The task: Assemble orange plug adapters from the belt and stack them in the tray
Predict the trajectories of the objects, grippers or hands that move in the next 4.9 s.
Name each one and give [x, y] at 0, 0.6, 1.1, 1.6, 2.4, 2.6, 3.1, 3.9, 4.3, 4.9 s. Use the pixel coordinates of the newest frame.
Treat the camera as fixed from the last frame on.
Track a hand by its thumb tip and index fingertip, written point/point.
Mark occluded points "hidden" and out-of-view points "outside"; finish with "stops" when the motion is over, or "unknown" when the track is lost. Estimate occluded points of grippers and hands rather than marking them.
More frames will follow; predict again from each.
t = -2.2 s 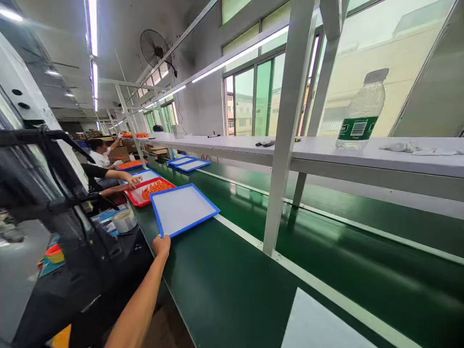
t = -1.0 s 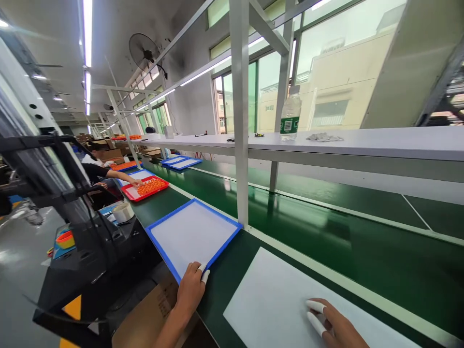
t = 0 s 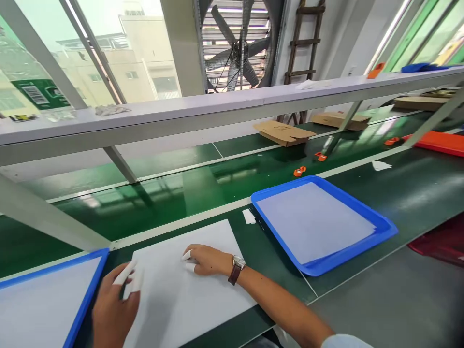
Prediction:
orange plug adapter: [300, 171] [300, 171] [300, 171] [300, 171] [300, 171] [300, 171] [244, 181] [168, 239] [172, 238] [176, 236]
left hand: [137, 280]/[134, 265] [194, 231]/[196, 229] [181, 241]/[184, 240] [192, 247]/[195, 235] [185, 227]/[189, 228] [191, 230]/[194, 226] [191, 228]/[194, 225] [186, 250]/[186, 237] [188, 249]/[188, 241] [188, 253]/[188, 239]
right hand: [191, 267]/[185, 267] [202, 230]/[202, 233] [198, 235]/[198, 230] unknown

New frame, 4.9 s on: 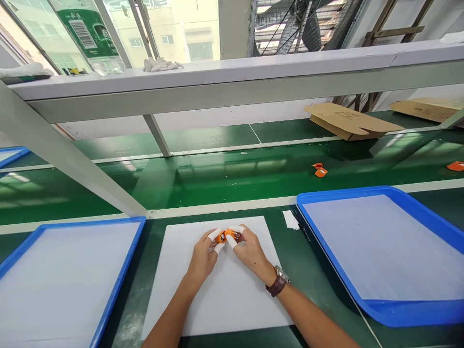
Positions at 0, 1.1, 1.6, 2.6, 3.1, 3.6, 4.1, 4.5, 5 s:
orange plug adapter: [226, 235] [224, 233] [212, 230] [125, 231] [130, 228] [110, 234] [119, 231] stops
orange plug adapter: [320, 170] [320, 170] [320, 170] [320, 170] [320, 170] [320, 170] [320, 170] [320, 170] [221, 195]
left hand: [222, 244]/[223, 229] [223, 241]/[220, 227] [213, 237]/[209, 226] [127, 238]/[122, 228] [134, 235]/[127, 224] [122, 234]/[108, 225] [182, 221]/[175, 207] [234, 237]/[233, 236] [224, 229]/[223, 221]
right hand: [231, 236]/[228, 230] [240, 222]/[233, 230] [234, 232]/[229, 229] [232, 242]/[226, 235] [232, 240]/[226, 235] [232, 241]/[225, 236] [230, 241]/[225, 236] [244, 202]/[247, 195] [224, 199]/[227, 197]

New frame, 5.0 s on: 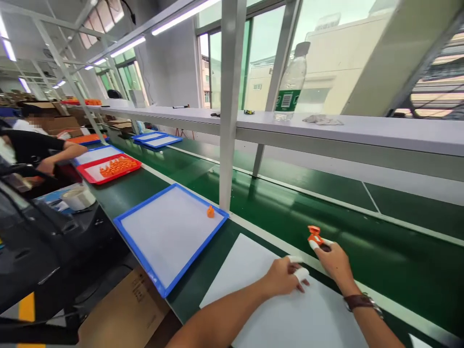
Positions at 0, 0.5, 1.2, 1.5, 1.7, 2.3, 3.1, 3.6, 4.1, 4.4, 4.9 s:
orange plug adapter: [315, 237] [373, 303] [380, 302] [372, 295] [363, 288] [344, 277] [320, 264] [284, 259] [346, 313] [338, 312] [328, 306]
left hand: [307, 274]/[304, 264] [309, 281]/[313, 276] [305, 288]/[310, 271] [300, 290]/[309, 279] [301, 291]/[309, 281] [298, 289]/[310, 282] [278, 254]/[281, 256] [257, 259]/[255, 242] [292, 302]/[305, 289] [291, 300]/[309, 291] [289, 298]/[307, 290]
right hand: [312, 243]/[314, 244] [319, 285]/[319, 264] [317, 290]/[314, 280] [317, 294]/[312, 283] [317, 298]/[311, 285] [313, 293]/[310, 291] [322, 293]/[311, 287] [317, 298]/[306, 288] [320, 304]/[309, 290] [314, 305]/[305, 289] [311, 310]/[305, 289]

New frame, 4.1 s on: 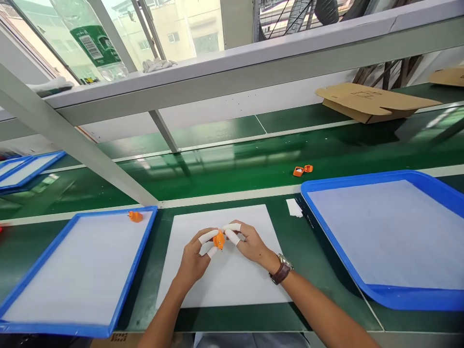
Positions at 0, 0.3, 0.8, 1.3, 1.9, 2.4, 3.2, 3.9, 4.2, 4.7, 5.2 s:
orange plug adapter: [219, 240] [220, 241] [221, 239] [221, 239] [222, 239] [163, 217] [135, 217] stops
orange plug adapter: [303, 170] [303, 170] [303, 170] [303, 170] [303, 170] [303, 170] [303, 170] [257, 187] [258, 227] [217, 228] [213, 224]
left hand: [216, 246]/[219, 231] [216, 245]/[220, 232] [216, 244]/[220, 231] [219, 246]/[219, 232] [220, 247]/[220, 232] [165, 225]/[155, 216] [178, 208]/[176, 199] [238, 196]/[233, 191] [236, 235]/[234, 220] [223, 229]/[223, 221] [222, 231]/[225, 223]
right hand: [229, 234]/[220, 231] [228, 237]/[219, 232] [229, 240]/[220, 231] [230, 239]/[221, 233] [229, 233]/[225, 232] [231, 231]/[229, 233] [237, 234]/[229, 234] [241, 214]/[236, 210] [240, 215]/[238, 212] [232, 232]/[232, 224] [229, 233]/[228, 221]

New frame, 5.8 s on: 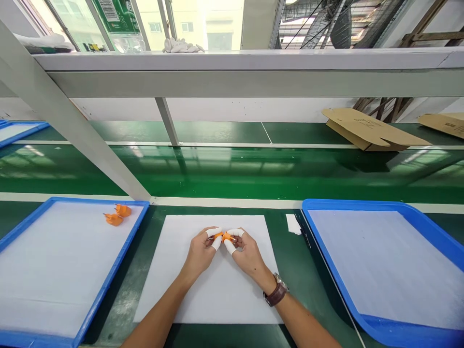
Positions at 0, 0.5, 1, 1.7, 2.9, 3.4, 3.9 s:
orange plug adapter: [223, 237] [228, 238] [230, 235] [173, 221] hidden [101, 215] [101, 215]
left hand: [220, 240]/[222, 230] [222, 243]/[227, 231] [223, 242]/[229, 232] [177, 225]/[168, 213] [102, 201]/[103, 191] [225, 231]/[228, 230] [224, 227]/[225, 224]

